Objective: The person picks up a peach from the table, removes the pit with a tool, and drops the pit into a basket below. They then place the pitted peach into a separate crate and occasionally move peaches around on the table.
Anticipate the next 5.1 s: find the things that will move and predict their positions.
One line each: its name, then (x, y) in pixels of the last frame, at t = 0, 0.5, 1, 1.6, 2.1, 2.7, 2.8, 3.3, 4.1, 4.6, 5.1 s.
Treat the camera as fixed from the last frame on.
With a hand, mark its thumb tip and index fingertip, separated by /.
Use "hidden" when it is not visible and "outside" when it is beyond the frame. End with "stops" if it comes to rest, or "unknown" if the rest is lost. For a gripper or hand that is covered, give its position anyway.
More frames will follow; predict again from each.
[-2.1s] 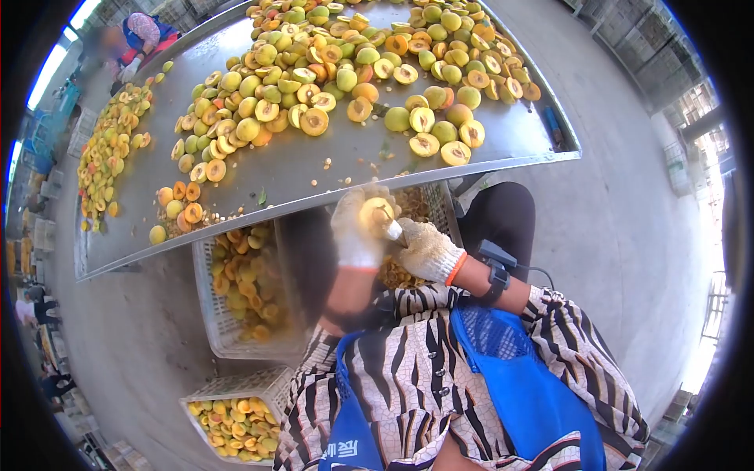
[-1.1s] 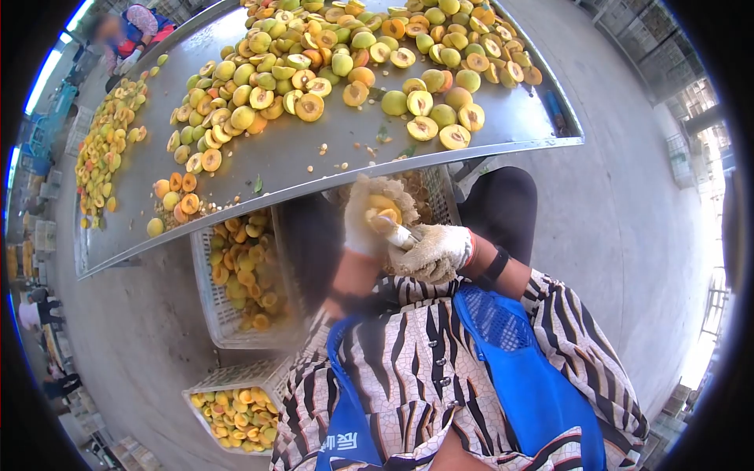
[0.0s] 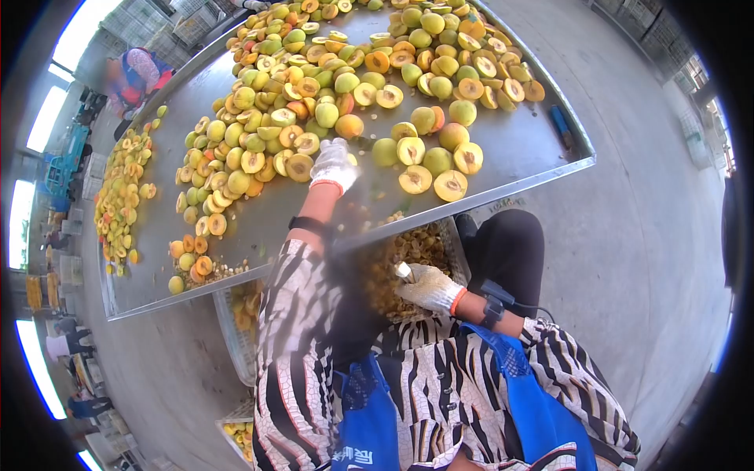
metal pitting tool with white handle: (403, 271) (382, 267) (371, 280) (382, 298) (380, 310) (404, 279) (404, 275) (407, 279) (365, 284) (374, 285) (387, 296)
orange-yellow peach half: (349, 158) (341, 239) (355, 267) (372, 278) (374, 286) (277, 302) hidden hidden hidden hidden hidden
green-yellow peach half: (385, 152) (385, 152) (385, 152) (385, 152) (385, 152) (385, 152) (385, 152) (382, 146) (341, 262) (359, 269) (373, 277)
left hand: (356, 169)/(343, 146) (318, 226)/(326, 220) (334, 252)/(340, 241) (342, 256)/(365, 252) (351, 257)/(377, 263) (246, 298)/(264, 282) (248, 289)/(234, 284) (390, 149)/(387, 137) (309, 251)/(330, 242) (331, 258)/(347, 252) (357, 271)/(368, 260)
right hand: (396, 289)/(400, 284) (374, 288)/(379, 277) (375, 300)/(380, 289) (376, 317)/(373, 309) (378, 338)/(380, 334) (389, 300)/(396, 299) (391, 300)/(398, 295) (394, 297)/(402, 298) (358, 309)/(370, 293) (368, 306)/(367, 289) (376, 322)/(376, 311)

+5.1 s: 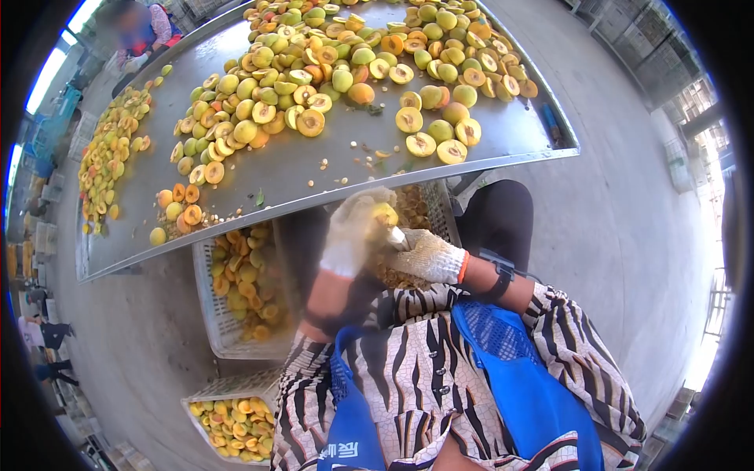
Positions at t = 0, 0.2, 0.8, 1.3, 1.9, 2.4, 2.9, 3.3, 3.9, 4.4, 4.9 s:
metal pitting tool with white handle: (396, 237) (390, 235) (384, 245) (395, 246) (416, 217) (442, 210) (377, 223) (360, 242) (342, 272) (342, 284) (350, 273)
yellow peach half: (421, 144) (421, 144) (421, 144) (421, 144) (421, 144) (390, 152) (352, 218) (344, 233) (324, 260) (322, 273) (328, 239)
left hand: (374, 199)/(383, 195) (364, 186)/(378, 189) (374, 199)/(390, 210) (371, 199)/(384, 204) (390, 144)/(368, 130) (380, 141)/(379, 134) (322, 194)/(346, 191) (310, 210)/(341, 211) (279, 239)/(314, 234) (286, 242)/(319, 253) (297, 213)/(324, 220)
right hand: (384, 262)/(382, 254) (384, 253)/(381, 245) (379, 268)/(386, 268) (396, 266)/(392, 266) (404, 237)/(405, 239) (426, 226)/(428, 232) (372, 245)/(379, 228) (359, 264)/(361, 246) (334, 304)/(339, 300) (343, 314)/(345, 307) (347, 298)/(352, 295)

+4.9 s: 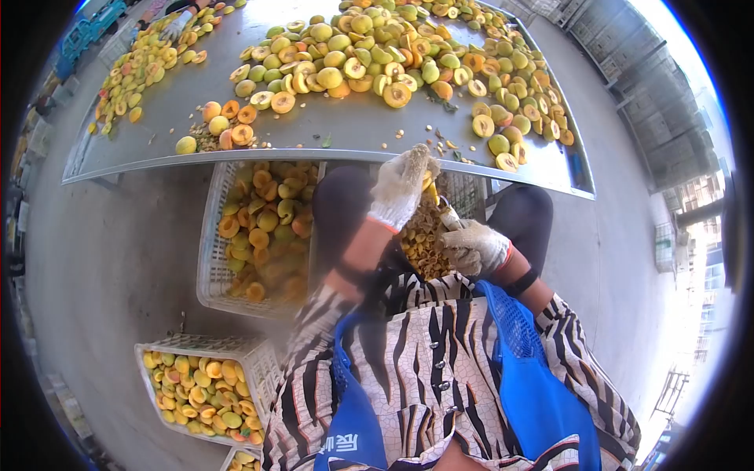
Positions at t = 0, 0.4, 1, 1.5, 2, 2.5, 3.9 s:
metal pitting tool with white handle: (449, 218) (457, 202) (454, 206) (427, 195) hidden hidden (416, 206)
yellow peach half: (429, 185) (250, 243) hidden hidden hidden hidden hidden
left hand: (420, 148)/(432, 167) (234, 224)/(237, 221) (296, 174)/(288, 162) (277, 240)/(267, 231) (198, 241)/(192, 245) (206, 220)/(202, 231) (211, 226)/(205, 225)
right hand: (440, 242)/(441, 241) (450, 224)/(454, 224) (445, 216)/(455, 218) (424, 224)/(424, 220) (347, 188)/(352, 180) (310, 185)/(317, 184) (420, 224)/(423, 217)

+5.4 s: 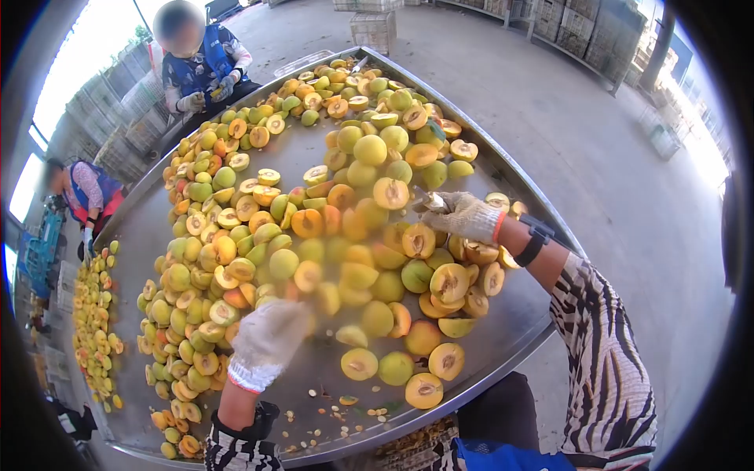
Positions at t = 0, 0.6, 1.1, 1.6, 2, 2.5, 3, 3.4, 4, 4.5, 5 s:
metal pitting tool with white handle: (431, 203) (426, 100) (380, 138) (336, 229) (442, 134) (416, 229) (494, 200) (424, 251) hidden hidden outside
heap of peach halves: (395, 224) (381, 232) (379, 254) (358, 324) (370, 338) (388, 326) (382, 329) (363, 334) (354, 332) stops
yellow peach half: hidden hidden hidden (306, 264) (310, 296) (312, 316) (284, 354) (241, 389) outside outside outside
left hand: (297, 323)/(298, 312) (324, 140)/(314, 135) (334, 167)/(329, 164) (312, 266)/(303, 254) (309, 305)/(310, 279) (323, 331)/(317, 295) (296, 367)/(275, 330) (251, 394)/(223, 374) outside outside outside
right hand: (426, 222)/(420, 207) (415, 105)/(416, 107) (373, 148)/(377, 142) (335, 247)/(335, 234) (441, 132)/(447, 134) (414, 232)/(416, 231) (490, 211)/(489, 192) (415, 262)/(418, 254) (519, 257)/(524, 247) (492, 254)/(495, 243) outside

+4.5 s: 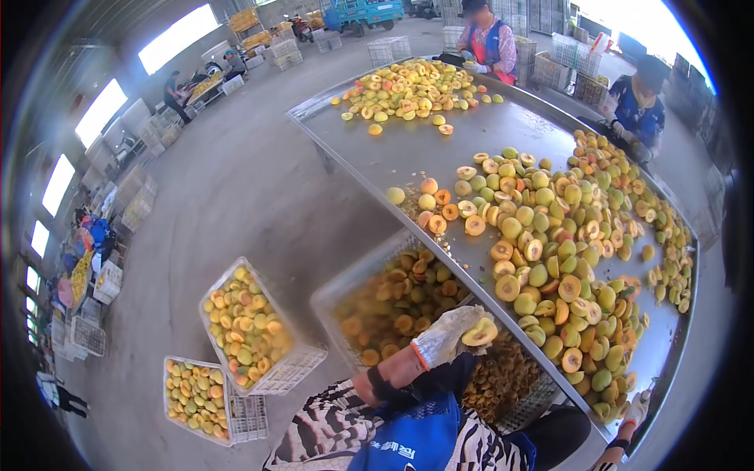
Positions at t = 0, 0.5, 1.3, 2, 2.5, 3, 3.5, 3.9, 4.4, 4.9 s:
metal pitting tool with white handle: hidden (574, 374) (530, 377) (521, 392) (526, 399) (517, 405) (515, 404) (506, 401) (524, 399) (526, 385)
yellow peach half: (478, 333) (469, 320) (528, 360) (526, 375) (533, 381) (530, 391) (528, 391) (520, 390) (531, 379) hidden
left hand: (476, 313)/(488, 318) (468, 293)/(481, 300) (537, 323)/(546, 343) (535, 339)/(541, 361) (542, 347)/(548, 369) (545, 364)/(543, 381) (545, 361)/(546, 374) (540, 371)/(539, 383) (552, 358)/(551, 369) (498, 267)/(493, 256)
right hand: (639, 391)/(641, 391) (563, 371)/(563, 369) (517, 387)/(534, 376) (512, 405)/(517, 399) (521, 410)/(524, 405) (511, 415)/(514, 409) (499, 408)/(502, 404) (489, 411)/(487, 411) (517, 403)/(510, 395) (513, 390)/(511, 386)

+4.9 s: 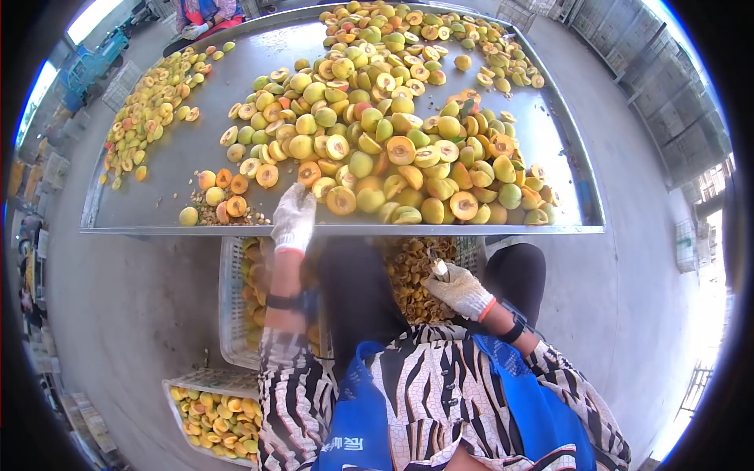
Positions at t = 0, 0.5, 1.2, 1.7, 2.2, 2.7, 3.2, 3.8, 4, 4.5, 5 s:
metal pitting tool with white handle: (438, 267) (460, 270) (444, 274) (450, 280) (442, 283) (438, 277) (439, 284) (441, 285) (432, 286) (431, 293) (461, 262)
pale yellow peach half: (323, 188) (311, 206) (432, 256) (430, 260) (435, 268) (438, 267) (438, 272) (438, 267) (431, 270) (429, 274) hidden
left hand: (312, 195)/(301, 188) (298, 198)/(310, 196) (423, 239)/(429, 231) (413, 239)/(427, 236) (416, 239)/(435, 246) (420, 241)/(440, 245) (431, 243)/(443, 252) (436, 234)/(446, 249) (422, 233)/(437, 249) (427, 241)/(442, 251) (299, 212)/(282, 204)
right hand: (430, 282)/(426, 278) (445, 283)/(450, 284) (444, 285)/(437, 275) (452, 295)/(445, 287) (444, 306)/(441, 292) (437, 293)/(437, 279) (437, 297)/(435, 286) (434, 305)/(429, 306) (422, 306)/(419, 302) (435, 317)/(431, 325) (451, 281)/(451, 284)

